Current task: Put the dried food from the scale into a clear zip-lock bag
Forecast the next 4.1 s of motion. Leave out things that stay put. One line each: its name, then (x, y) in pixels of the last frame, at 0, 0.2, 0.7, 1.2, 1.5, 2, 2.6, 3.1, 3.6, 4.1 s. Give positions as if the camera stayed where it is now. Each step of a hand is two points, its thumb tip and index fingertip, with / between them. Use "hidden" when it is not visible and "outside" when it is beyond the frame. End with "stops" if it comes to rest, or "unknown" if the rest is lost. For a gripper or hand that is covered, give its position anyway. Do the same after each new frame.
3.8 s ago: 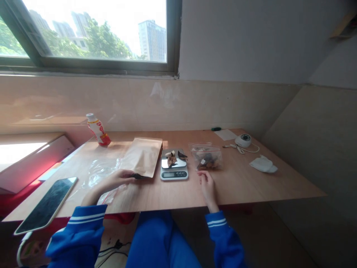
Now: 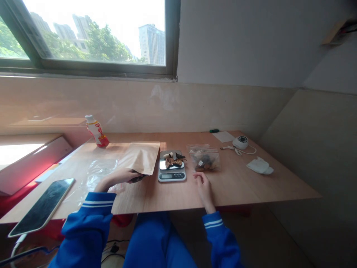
clear zip-lock bag: (98, 175) (98, 175) (98, 175) (98, 175) (98, 175) (98, 175) (98, 175) (98, 175) (102, 172) (93, 182)
bunch of dark dried food pieces: (136, 178) (132, 182) (126, 190) (155, 171) (159, 159) (163, 163) stops
left hand: (142, 175)/(140, 179) (139, 179)/(138, 183) (138, 191)/(135, 193) (156, 173)/(161, 169) (161, 158)/(157, 157) (161, 160)/(163, 158) (151, 171)/(151, 160) (127, 182)/(133, 181) (114, 181)/(110, 175) (99, 175)/(97, 178)

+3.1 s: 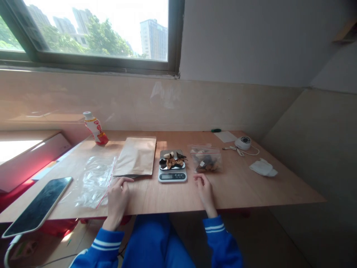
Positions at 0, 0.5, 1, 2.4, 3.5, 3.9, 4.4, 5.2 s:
clear zip-lock bag: (95, 182) (97, 175) (86, 187) (132, 181) (128, 176) (128, 179) (123, 184) (129, 183)
bunch of brown dried food pieces: (178, 162) (178, 162) (178, 162) hidden (187, 155) (160, 159) hidden hidden
left hand: (125, 183)/(132, 181) (112, 181)/(109, 175) (96, 175)/(95, 178) (140, 174)/(141, 175) (141, 175)/(140, 178) (143, 174)/(142, 177) (140, 174)/(140, 178) (143, 176)/(141, 178)
right hand: (198, 177)/(195, 178) (198, 178)/(194, 178) (199, 178)/(196, 178) (175, 165)/(174, 167) (182, 157)/(182, 150) (152, 166)/(151, 153) (171, 157)/(165, 155) (167, 168)/(166, 167)

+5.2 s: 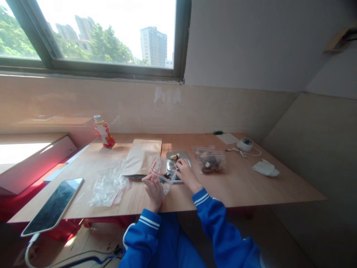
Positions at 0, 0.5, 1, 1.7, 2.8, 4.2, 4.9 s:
clear zip-lock bag: (163, 174) (164, 174) (163, 175) (163, 175) (162, 174) (174, 183) (176, 185)
bunch of tan dried food slices: (177, 167) (181, 164) (162, 160) hidden hidden hidden hidden
left hand: (153, 176)/(151, 178) (154, 175)/(152, 178) (154, 175)/(153, 177) (153, 175)/(152, 177) (151, 174)/(151, 176) (157, 169)/(158, 178) (168, 173)/(170, 177)
right hand: (175, 169)/(173, 168) (179, 161)/(177, 164) (166, 160)/(165, 159) (175, 159)/(171, 152) (164, 181)/(172, 163) (191, 178)/(188, 181) (190, 176)/(188, 175)

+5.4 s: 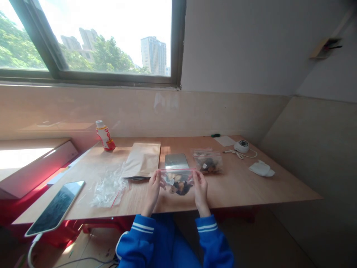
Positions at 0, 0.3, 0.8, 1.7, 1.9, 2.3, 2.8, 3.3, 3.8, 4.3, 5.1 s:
left hand: (160, 171)/(164, 175) (163, 174)/(165, 175) (163, 174)/(164, 174) (163, 174)/(164, 175) (163, 175)/(164, 175) (162, 175)/(163, 174) (162, 175)/(162, 175) (164, 175)/(163, 176) (164, 176)/(163, 175) stops

